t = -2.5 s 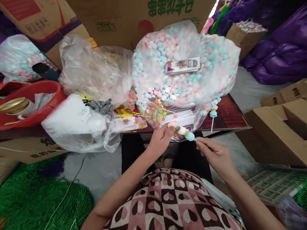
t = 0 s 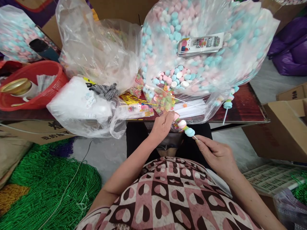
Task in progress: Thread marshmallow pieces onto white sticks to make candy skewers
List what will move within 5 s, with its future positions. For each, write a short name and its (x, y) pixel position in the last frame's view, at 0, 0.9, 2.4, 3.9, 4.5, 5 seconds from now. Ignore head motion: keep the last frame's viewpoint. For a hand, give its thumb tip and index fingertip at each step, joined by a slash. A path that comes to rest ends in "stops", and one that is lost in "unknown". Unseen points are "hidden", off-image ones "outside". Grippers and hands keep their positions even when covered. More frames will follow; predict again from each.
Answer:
marshmallow candy skewer: (185, 127) (181, 131) (197, 108) (201, 108) (206, 106) (197, 127)
clear printed candy wrapper: (176, 127) (187, 130) (177, 126) (182, 125) (176, 123) (170, 117)
left hand: (174, 112)/(179, 119) (178, 115)/(182, 122) (165, 112)/(170, 118) (174, 120)/(171, 127) (168, 116)/(165, 124) (162, 113)/(159, 122)
right hand: (197, 142)/(191, 136) (187, 144)/(181, 138) (198, 125)/(195, 123) (199, 125)/(196, 125) (202, 126)/(199, 127) (210, 139)/(205, 138)

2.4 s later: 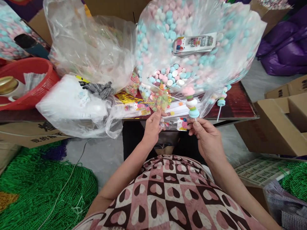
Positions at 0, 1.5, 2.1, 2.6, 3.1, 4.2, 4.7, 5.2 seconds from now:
marshmallow candy skewer: (192, 106) (196, 106) (201, 104) (193, 124) (193, 127) (191, 131) (187, 134) (184, 119)
clear printed candy wrapper: (174, 123) (178, 122) (172, 121) (166, 115) (166, 118) (168, 123) (171, 125) (170, 109)
left hand: (161, 110)/(167, 116) (171, 118)/(168, 125) (164, 114)/(161, 122) (158, 111)/(156, 120) (162, 113)/(157, 121) (164, 117)/(160, 123) (169, 119)/(164, 125) (153, 106)/(164, 88)
right hand: (194, 122)/(191, 120) (195, 123)/(192, 123) (197, 123)/(195, 124) (205, 135)/(201, 134) (211, 136)/(207, 133) (207, 138)/(204, 138) (202, 139)/(199, 140) (195, 131)/(189, 133)

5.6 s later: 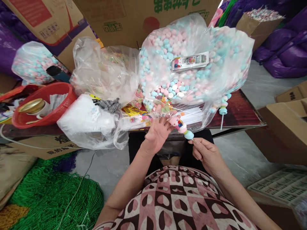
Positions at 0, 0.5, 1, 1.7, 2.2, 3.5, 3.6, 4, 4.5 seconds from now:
marshmallow candy skewer: (183, 129) (175, 130) (174, 129) (174, 129) (172, 132) (171, 133) (171, 133) (171, 134) (175, 140)
clear printed candy wrapper: (166, 118) (162, 119) (156, 113) (157, 112) (156, 116) (154, 118) (154, 118) (155, 118) (162, 119)
left hand: (147, 135)/(164, 107) (173, 115)/(174, 122) (168, 121)/(173, 113) (172, 125)/(176, 119) (165, 114)/(165, 122) (160, 116)/(166, 119) (161, 117)/(167, 121) (164, 119)/(168, 124) (173, 124)/(178, 129)
right hand: (193, 140)/(189, 143) (187, 142)/(183, 139) (185, 141)/(180, 139) (183, 140)/(178, 143) (183, 142)/(181, 142) (181, 142)/(179, 147) (180, 143)/(179, 149) (178, 142)/(176, 142) (173, 143)/(172, 132)

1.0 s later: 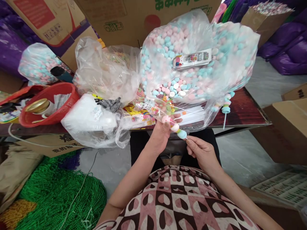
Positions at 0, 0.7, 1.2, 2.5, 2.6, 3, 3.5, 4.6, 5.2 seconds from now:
marshmallow candy skewer: (176, 128) (175, 128) (173, 131) (172, 132) (172, 132) (172, 133) (177, 139) (171, 142) (175, 138)
clear printed candy wrapper: (157, 112) (158, 111) (157, 115) (155, 117) (155, 116) (156, 117) (163, 118) (158, 119) (158, 119)
left hand: (169, 120)/(174, 111) (174, 123)/(178, 118) (167, 113)/(166, 121) (161, 115)/(168, 118) (162, 116)/(169, 120) (165, 117)/(170, 123) (174, 123)/(179, 128) (163, 122)/(162, 123) (161, 121)/(162, 122)
right hand: (186, 140)/(182, 138) (184, 139)/(180, 142) (185, 141)/(183, 141) (182, 141)/(180, 146) (182, 142)/(181, 148) (179, 141)/(178, 141) (175, 142)/(174, 131) (170, 143)/(167, 140) (180, 149)/(176, 140)

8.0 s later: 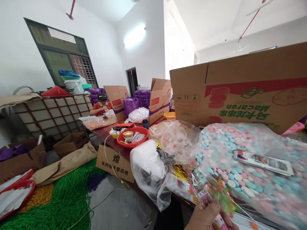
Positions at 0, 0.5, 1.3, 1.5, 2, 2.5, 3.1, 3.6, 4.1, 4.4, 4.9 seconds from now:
marshmallow candy skewer: (223, 220) outside (234, 220) (230, 212) (227, 208) (223, 202) (228, 202) (226, 200) (226, 201) outside outside
clear printed candy wrapper: (206, 199) (216, 206) (225, 200) (222, 193) (220, 192) (219, 192) (225, 197) (224, 195) (224, 195) outside outside
left hand: (215, 197)/(226, 219) (231, 211)/(238, 226) (232, 201)/(239, 209) (235, 202)/(237, 204) (230, 200)/(236, 204) (244, 221)/(250, 229) outside (249, 216)/(246, 228) (245, 218)/(249, 228) outside outside

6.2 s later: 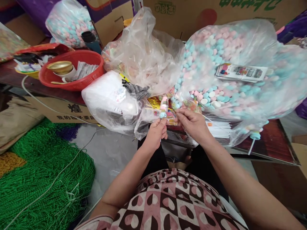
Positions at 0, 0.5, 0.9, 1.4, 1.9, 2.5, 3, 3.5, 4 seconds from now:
marshmallow candy skewer: (164, 110) (175, 114) (184, 118) (197, 123) (205, 132) (199, 124) (201, 124) (219, 126) (208, 131)
clear printed candy wrapper: (164, 105) (176, 110) (186, 114) (200, 119) (211, 128) (202, 119) (203, 118) (221, 120) (209, 126)
gold twist tie: (173, 111) (183, 124) (186, 127) (193, 133) (193, 143) (195, 133) (199, 134) (219, 134) (211, 140)
right hand: (177, 113)/(173, 111) (186, 127)/(182, 128) (191, 129)/(186, 129) (193, 132)/(194, 137) (198, 141)/(197, 140) (196, 134)/(194, 137) (201, 133)/(203, 139) (225, 130)/(222, 132) (218, 139)/(215, 143)

